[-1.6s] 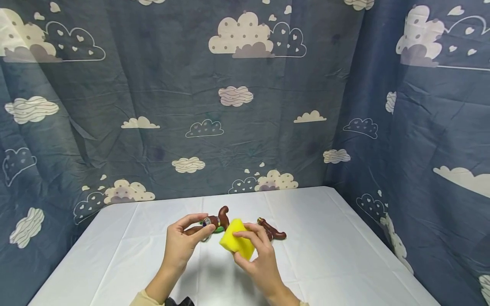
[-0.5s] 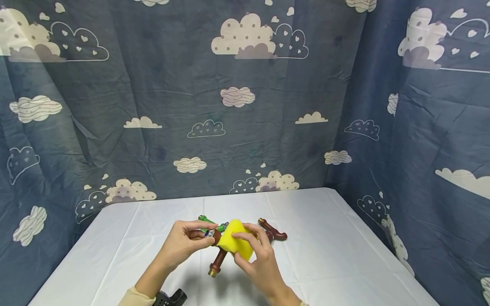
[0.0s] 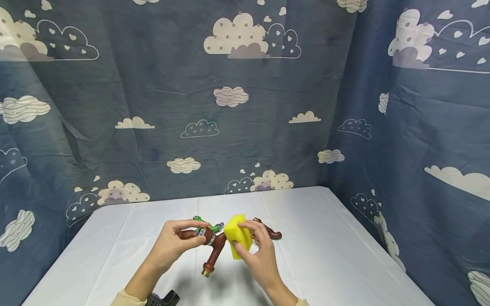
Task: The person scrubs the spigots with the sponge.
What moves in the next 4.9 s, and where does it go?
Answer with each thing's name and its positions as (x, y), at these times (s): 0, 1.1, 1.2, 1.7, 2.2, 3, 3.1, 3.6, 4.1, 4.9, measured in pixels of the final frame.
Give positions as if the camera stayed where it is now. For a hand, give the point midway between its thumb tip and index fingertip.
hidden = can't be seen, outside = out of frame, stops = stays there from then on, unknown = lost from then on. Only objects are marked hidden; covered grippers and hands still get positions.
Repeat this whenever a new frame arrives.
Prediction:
brown spigot with chrome knob: (214, 244) (222, 228) (223, 228) (218, 233) (218, 235) (215, 256) (216, 261) (215, 255) (212, 253) (206, 270)
yellow sponge: (238, 235) (242, 235) (243, 235) (239, 242) (237, 248) (237, 259) (235, 258) (236, 254) (236, 252) (227, 264)
left hand: (218, 231) (224, 223) (224, 223) (219, 223) (216, 235) (212, 254) (212, 255) (216, 242) (219, 233) (222, 244)
right hand: (243, 233) (251, 224) (252, 224) (246, 229) (243, 232) (237, 242) (237, 240) (241, 236) (240, 236) (228, 255)

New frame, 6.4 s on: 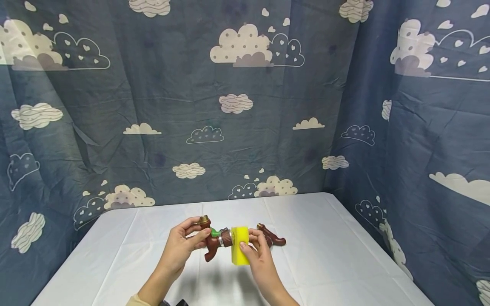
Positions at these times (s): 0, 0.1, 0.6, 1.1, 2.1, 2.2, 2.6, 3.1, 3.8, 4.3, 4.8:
brown spigot with chrome knob: (214, 241) (215, 242) (221, 243) (215, 239) (225, 252) (224, 254) (218, 257) (212, 249) (173, 246) (166, 251) (162, 254)
yellow sponge: (240, 246) (240, 246) (244, 242) (241, 245) (245, 243) (246, 242) (247, 243) (234, 241) (277, 229) (288, 229) (292, 229)
left hand: (218, 224) (219, 224) (225, 229) (219, 228) (232, 244) (232, 246) (229, 250) (222, 238) (182, 238) (173, 244) (170, 247)
right hand: (248, 235) (248, 235) (253, 233) (249, 234) (254, 229) (254, 228) (249, 234) (239, 244) (280, 230) (291, 230) (295, 229)

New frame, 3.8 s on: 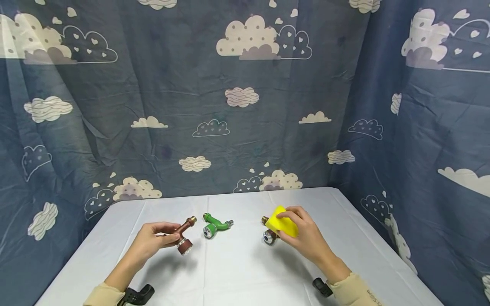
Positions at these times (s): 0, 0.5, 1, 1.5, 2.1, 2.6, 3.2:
brown spigot with chrome knob: (181, 237) (173, 242) (169, 245) (166, 247) stops
yellow sponge: (282, 223) (293, 223) (297, 223) (300, 221) (305, 215) (311, 204) (296, 201)
left hand: (189, 230) (180, 235) (177, 239) (173, 242) (171, 245) stops
right hand: (285, 223) (296, 224) (299, 223) (303, 222) (309, 215) (315, 203) (302, 200)

